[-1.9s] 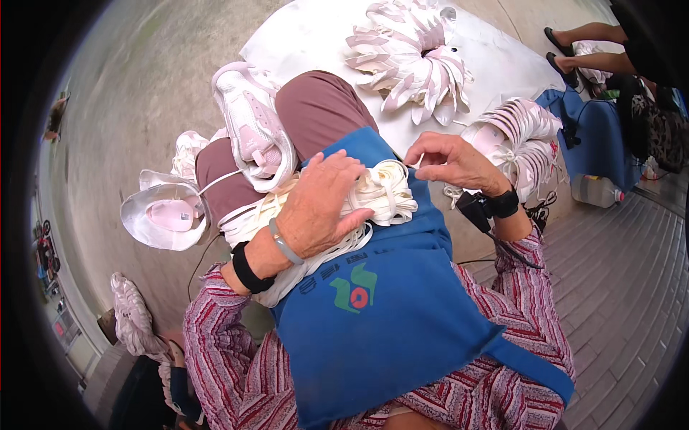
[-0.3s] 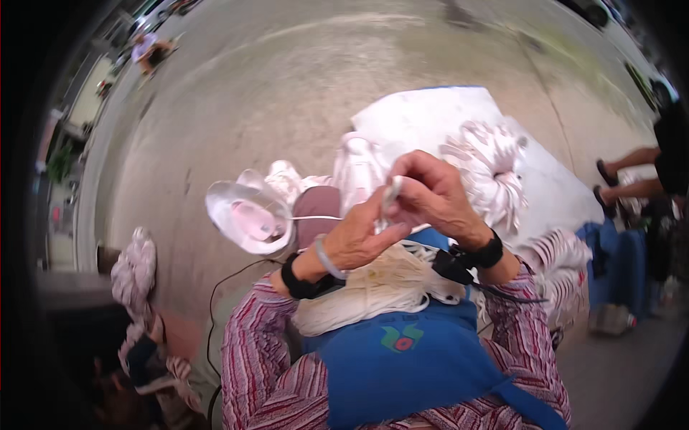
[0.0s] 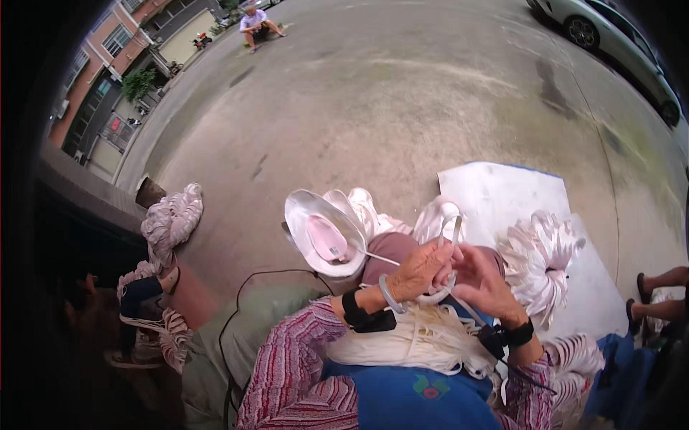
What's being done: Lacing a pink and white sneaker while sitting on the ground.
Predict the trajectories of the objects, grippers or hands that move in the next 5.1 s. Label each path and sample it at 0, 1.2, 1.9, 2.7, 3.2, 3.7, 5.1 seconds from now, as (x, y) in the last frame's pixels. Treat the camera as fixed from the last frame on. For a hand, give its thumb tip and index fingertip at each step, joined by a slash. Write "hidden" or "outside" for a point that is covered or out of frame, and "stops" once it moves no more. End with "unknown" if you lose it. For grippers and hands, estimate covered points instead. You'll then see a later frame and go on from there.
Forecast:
white shoelace: (450, 269) (404, 249) (415, 251) (442, 248) (434, 248) (432, 246) (428, 238)
left hand: (448, 246)/(458, 258) (377, 227)/(374, 206) (406, 253)/(402, 252) (428, 243)/(422, 238) (415, 258)/(419, 252) (422, 234)/(425, 232) (445, 214)/(441, 222)
right hand: (451, 293)/(452, 251) (458, 246)/(456, 252) (473, 249)/(470, 254) (477, 244)/(475, 250) (476, 274)/(465, 266) (471, 262)/(467, 258) (455, 237)/(457, 234)

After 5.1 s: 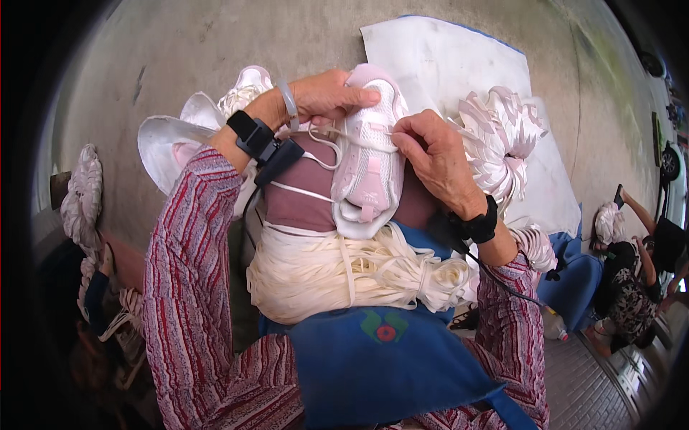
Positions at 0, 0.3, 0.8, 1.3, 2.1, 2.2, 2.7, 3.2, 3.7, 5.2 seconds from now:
left hand: (380, 98)/(372, 106) (382, 100)/(375, 113) (382, 101)/(368, 114) (383, 100)/(367, 114) (380, 125)/(377, 118) (378, 125)/(376, 120) (379, 125)/(381, 114) (370, 135)/(370, 97) (374, 127)/(369, 108) (380, 115)/(372, 122)
right hand: (397, 136)/(400, 130) (396, 136)/(401, 133) (392, 132)/(395, 135) (390, 133)/(393, 140) (389, 131)/(390, 143) (388, 131)/(389, 143) (389, 133)/(394, 133) (391, 136)/(394, 136) (389, 135)/(393, 135) (406, 125)/(408, 121)

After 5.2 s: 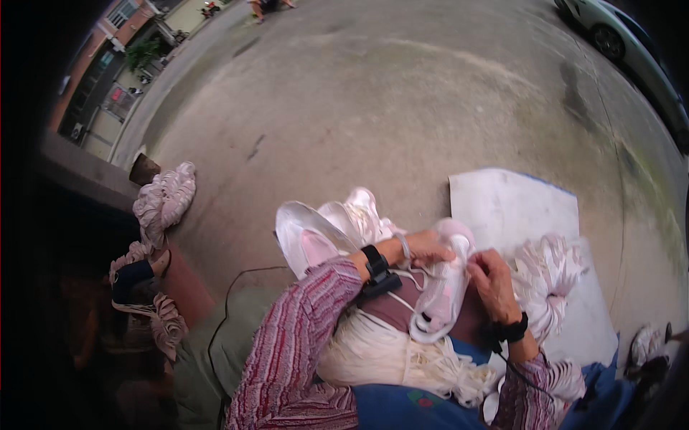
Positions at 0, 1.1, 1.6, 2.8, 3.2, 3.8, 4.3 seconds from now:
left hand: (455, 255)/(448, 258) (446, 257)/(448, 252) stops
right hand: (471, 264)/(473, 261) (478, 267)/(478, 267) (467, 280)/(469, 281) (462, 271)/(464, 268) (461, 271)/(463, 270) (460, 270)/(462, 270) (460, 263)/(463, 264)

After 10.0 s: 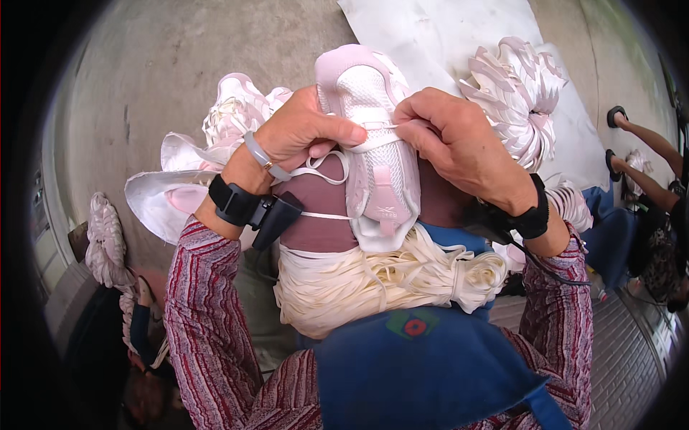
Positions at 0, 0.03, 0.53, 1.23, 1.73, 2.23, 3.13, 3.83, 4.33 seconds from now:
left hand: (365, 133)/(371, 113) (364, 133)/(371, 113) (366, 131)/(374, 112) (366, 128)/(371, 112) (365, 128)/(371, 113) (365, 128)/(372, 111) (355, 130)/(349, 89) (363, 133)/(355, 102) (366, 130)/(361, 112)
right hand: (406, 127)/(407, 120) (406, 128)/(407, 120) (404, 127)/(407, 120) (401, 124)/(405, 123) (403, 122)/(406, 124) (400, 129)/(400, 139) (393, 122)/(396, 117) stops

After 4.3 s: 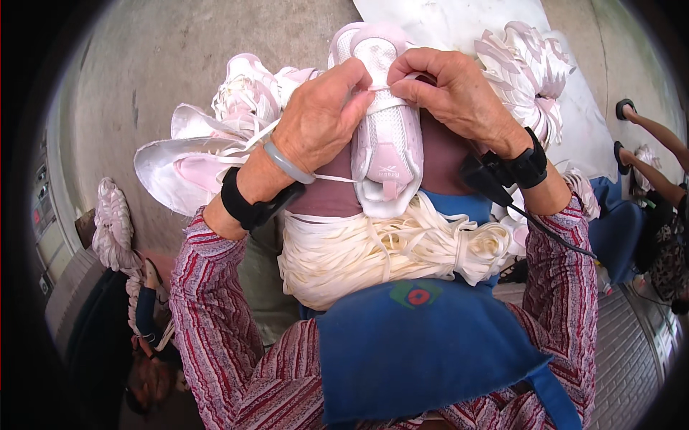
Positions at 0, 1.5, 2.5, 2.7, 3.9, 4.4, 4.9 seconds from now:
white shoelace: (379, 102) (378, 105) (379, 108) (380, 106) (381, 123) (383, 114) (386, 112)
left hand: (370, 97)/(364, 81) (368, 103)/(364, 82) (370, 96)/(365, 79) (368, 98)/(364, 82) (384, 107)/(383, 96) (382, 96)/(382, 83) (385, 93)/(384, 84)
right hand: (398, 88)/(398, 84) (396, 85)/(395, 77) (392, 83)/(392, 90) (390, 83)/(392, 76) (403, 102)/(407, 98) (402, 85)/(403, 93) (403, 91)/(407, 89)

